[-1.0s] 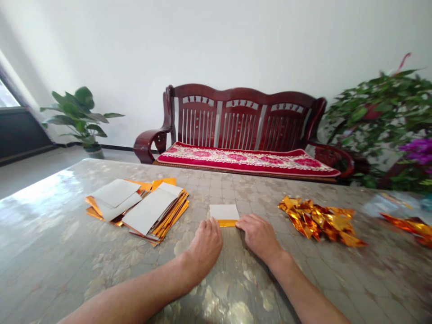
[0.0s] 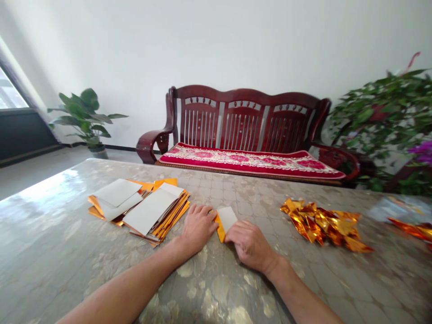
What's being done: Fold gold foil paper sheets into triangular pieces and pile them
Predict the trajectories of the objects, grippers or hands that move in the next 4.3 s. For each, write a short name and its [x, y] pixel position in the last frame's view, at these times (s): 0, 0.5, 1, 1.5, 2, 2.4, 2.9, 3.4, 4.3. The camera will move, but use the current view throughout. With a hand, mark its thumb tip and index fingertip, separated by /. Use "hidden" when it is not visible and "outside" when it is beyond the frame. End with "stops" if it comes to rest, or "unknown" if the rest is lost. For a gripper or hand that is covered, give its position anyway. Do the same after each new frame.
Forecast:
left hand: [217, 222]/[216, 217] [217, 223]/[221, 215] [217, 223]/[220, 214] [217, 222]/[220, 211] [217, 223]/[219, 208] [216, 223]/[218, 207] [216, 223]/[218, 206] [216, 223]/[220, 207] [230, 242]/[236, 242]
right hand: [235, 237]/[228, 242] [235, 230]/[223, 231] [234, 231]/[221, 230] [234, 229]/[220, 226] [234, 230]/[221, 225] [234, 228]/[222, 224] [234, 227]/[221, 222] [233, 227]/[221, 221] [238, 230]/[232, 231]

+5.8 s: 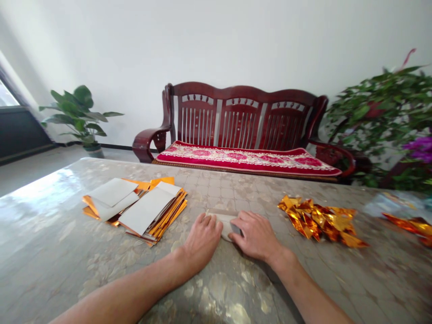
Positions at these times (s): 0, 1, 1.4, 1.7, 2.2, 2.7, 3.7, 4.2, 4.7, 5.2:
left hand: [216, 232]/[219, 230] [218, 220]/[213, 225] [215, 217]/[210, 222] [212, 216]/[208, 220] [209, 216]/[207, 219] stops
right hand: [231, 235]/[233, 228] [236, 219]/[234, 220] stops

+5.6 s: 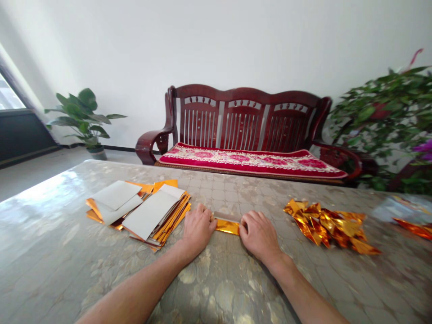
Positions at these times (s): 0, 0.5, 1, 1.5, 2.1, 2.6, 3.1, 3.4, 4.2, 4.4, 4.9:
gold foil paper sheet with white backing: [227, 226] [229, 227] [233, 228] [232, 227] [230, 227] [228, 225] [229, 227] [230, 224] [235, 226] [231, 225] [232, 219]
left hand: [213, 219]/[210, 220] [223, 227]/[225, 227] [228, 241]/[235, 236] [237, 254]/[240, 231] [234, 252]/[232, 233] [233, 254]/[231, 233] [225, 254]/[219, 238] [222, 241]/[217, 228] [232, 240]/[231, 245] [225, 235]/[231, 239] [223, 231]/[230, 230]
right hand: [244, 224]/[244, 227] [243, 224]/[244, 227] [245, 223]/[245, 226] [244, 222]/[243, 224] [243, 222]/[242, 225] [237, 227]/[241, 225] [245, 225]/[243, 225] [246, 225]/[245, 229] [244, 225]/[242, 227] [235, 230]/[234, 233] [235, 230]/[233, 233]

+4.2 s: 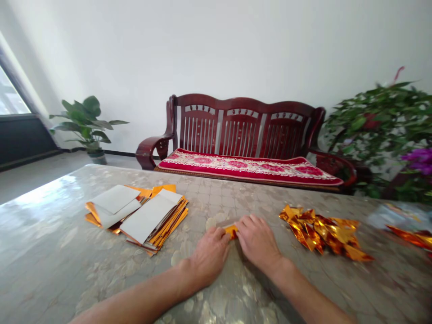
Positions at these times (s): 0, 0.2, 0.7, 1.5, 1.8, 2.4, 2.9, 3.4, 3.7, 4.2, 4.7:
gold foil paper sheet with white backing: [231, 231] [227, 230] [228, 224] [227, 223] stops
left hand: [228, 245]/[227, 250] [221, 240]/[227, 244] [219, 236]/[225, 235] [219, 232]/[221, 235] [218, 231]/[222, 234] [219, 232]/[222, 235] [217, 233]/[221, 235] [217, 233]/[221, 235] [216, 233]/[221, 235] [218, 232]/[217, 235] [213, 229]/[219, 233]
right hand: [239, 230]/[238, 232] [231, 235]/[230, 238] [231, 235]/[229, 238] [229, 235]/[228, 237] [228, 238]/[223, 236] [229, 238]/[226, 237] [230, 237]/[226, 238] [228, 237]/[229, 240] [228, 235]/[230, 239] [231, 230]/[229, 234] [226, 230]/[226, 233]

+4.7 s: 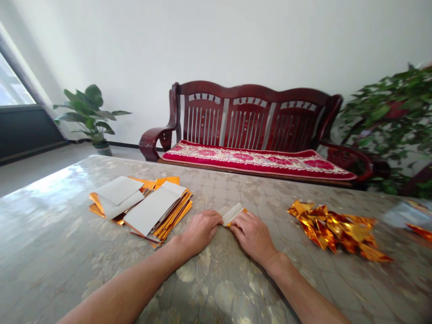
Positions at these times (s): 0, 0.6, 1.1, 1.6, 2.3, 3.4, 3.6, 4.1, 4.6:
left hand: [218, 223]/[224, 228] [214, 222]/[223, 226] [219, 222]/[223, 226] [221, 220]/[222, 225] [223, 219]/[221, 224] [225, 219]/[225, 220] [225, 220]/[226, 222] [225, 221]/[227, 225] [227, 232]/[228, 233]
right hand: [231, 225]/[231, 227] [233, 220]/[235, 227] [234, 220]/[234, 226] [234, 220]/[234, 225] [234, 220]/[235, 225] [237, 217]/[239, 225] stops

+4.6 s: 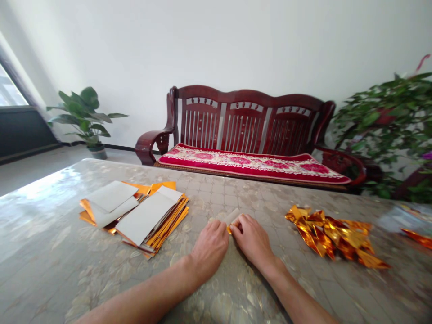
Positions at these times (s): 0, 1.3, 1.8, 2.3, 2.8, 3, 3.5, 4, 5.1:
gold foil paper sheet with white backing: [229, 227] [233, 223] [233, 232] [232, 235] [232, 236] [232, 236] [231, 236] [231, 238] [232, 246]
left hand: [224, 239]/[225, 240] [231, 246]/[231, 247] [232, 251]/[232, 250] [233, 250]/[232, 247] [233, 251]/[234, 244] [233, 251]/[234, 242] [231, 252]/[233, 244] stops
right hand: [236, 224]/[237, 229] [235, 229]/[236, 235] [240, 221]/[241, 223] [237, 224]/[237, 222] [236, 228]/[235, 230] [235, 228]/[234, 227] [234, 228]/[231, 230] [233, 229]/[229, 232] [232, 233]/[228, 236]

